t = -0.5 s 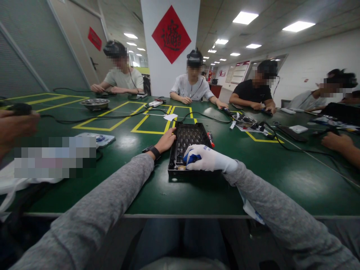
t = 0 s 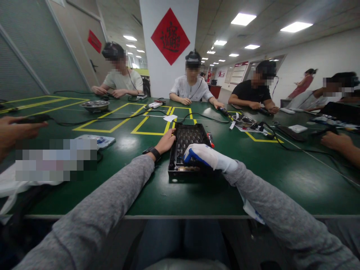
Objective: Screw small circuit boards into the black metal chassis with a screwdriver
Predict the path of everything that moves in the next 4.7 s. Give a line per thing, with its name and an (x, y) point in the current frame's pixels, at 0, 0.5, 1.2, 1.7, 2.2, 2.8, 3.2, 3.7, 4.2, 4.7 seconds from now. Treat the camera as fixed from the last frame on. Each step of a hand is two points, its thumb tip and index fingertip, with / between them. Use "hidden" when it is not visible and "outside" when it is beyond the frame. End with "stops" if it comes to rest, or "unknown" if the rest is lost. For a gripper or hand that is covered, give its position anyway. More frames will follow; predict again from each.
left hand: (175, 138)/(177, 129) (175, 138)/(177, 129) (175, 138)/(177, 129) (175, 138)/(177, 130) (174, 136)/(178, 131) (175, 136)/(179, 135) (176, 135)/(180, 135) (185, 138)/(184, 141) (187, 139)/(183, 143) (184, 135)/(182, 140)
right hand: (191, 159)/(186, 161) (192, 146)/(182, 151) (192, 147)/(181, 152) (190, 145)/(189, 137) (184, 141)/(188, 144) (183, 148)/(185, 147) (186, 144)/(188, 143) (186, 143)/(184, 129) (185, 145)/(184, 130) (189, 135)/(188, 136)

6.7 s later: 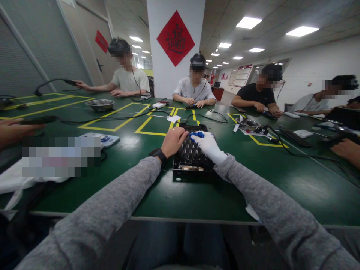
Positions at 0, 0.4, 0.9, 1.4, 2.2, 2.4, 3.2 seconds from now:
left hand: (188, 133)/(184, 139) (187, 132)/(184, 139) (189, 134)/(186, 139) (181, 132)/(178, 141) stops
right hand: (192, 136)/(191, 137) (189, 138)/(192, 138) (190, 136)/(190, 136) (185, 159)/(185, 159) (187, 164)/(180, 166) (188, 165)/(181, 167) (190, 162)/(182, 166)

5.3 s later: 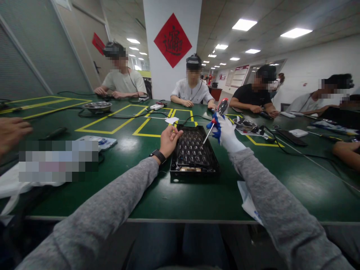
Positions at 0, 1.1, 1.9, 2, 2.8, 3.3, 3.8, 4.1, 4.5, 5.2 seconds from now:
red and black screwdriver: (217, 119) (194, 128) (189, 129) (189, 129) (191, 127) (191, 125) (191, 123) (195, 119) stops
left hand: (183, 132)/(178, 134) (190, 153)/(178, 155) (192, 153)/(184, 161) (192, 154)/(183, 161) (192, 156)/(184, 161) (193, 155)/(185, 160) (192, 151)/(184, 157) (195, 146)/(188, 151) (194, 145)/(187, 151) (192, 146)/(185, 151)
right hand: (220, 112)/(213, 115) (193, 129)/(185, 131) (191, 129)/(183, 133) (190, 131)/(184, 133) (189, 131)/(186, 132) (190, 130)/(187, 131) (192, 128)/(185, 129) (195, 125)/(190, 125) (196, 124)/(193, 125) (196, 125)/(189, 126)

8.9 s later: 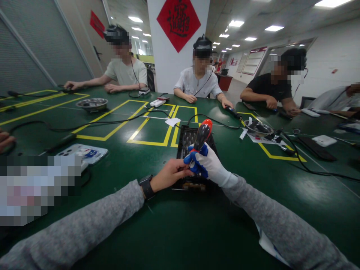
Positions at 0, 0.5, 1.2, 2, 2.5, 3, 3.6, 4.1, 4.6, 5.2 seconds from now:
red and black screwdriver: (200, 141) (194, 140) (195, 139) (199, 140) (211, 135) (219, 131) (215, 133) (219, 138) stops
left hand: (192, 173)/(185, 176) (192, 173)/(185, 176) (192, 174)/(183, 176) (192, 173)/(184, 176) (188, 162)/(190, 162) (186, 160)/(189, 169) (191, 165)/(187, 169) (189, 165)/(191, 158) (190, 166)/(191, 161) (190, 167)/(191, 163)
right hand: (193, 152)/(191, 148) (195, 148)/(188, 144) (195, 149)/(189, 148) (198, 147)/(190, 147) (211, 139)/(203, 137) (215, 138)/(213, 138) (213, 138)/(209, 139) (221, 137)/(212, 137) (225, 138)/(214, 134) (216, 144)/(210, 134)

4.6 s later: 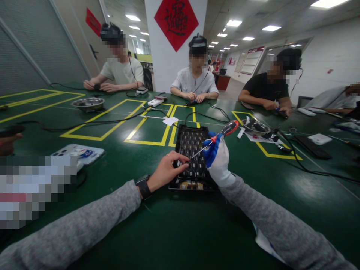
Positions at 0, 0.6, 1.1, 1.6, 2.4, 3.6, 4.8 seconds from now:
red and black screwdriver: (218, 137) (216, 136) (211, 136) (215, 143) (219, 147) (212, 150) (198, 142)
left hand: (188, 165)/(189, 161) (188, 167)/(189, 163) (187, 168)/(189, 164) (183, 165)/(189, 161) (168, 158)/(173, 150) (175, 168)/(187, 181) (191, 179)/(190, 177)
right hand: (222, 137)/(212, 133) (213, 143)/(207, 133) (209, 142)/(203, 135) (214, 150)/(208, 141) (219, 150)/(211, 145) (210, 154)/(203, 150) (198, 150)/(194, 146)

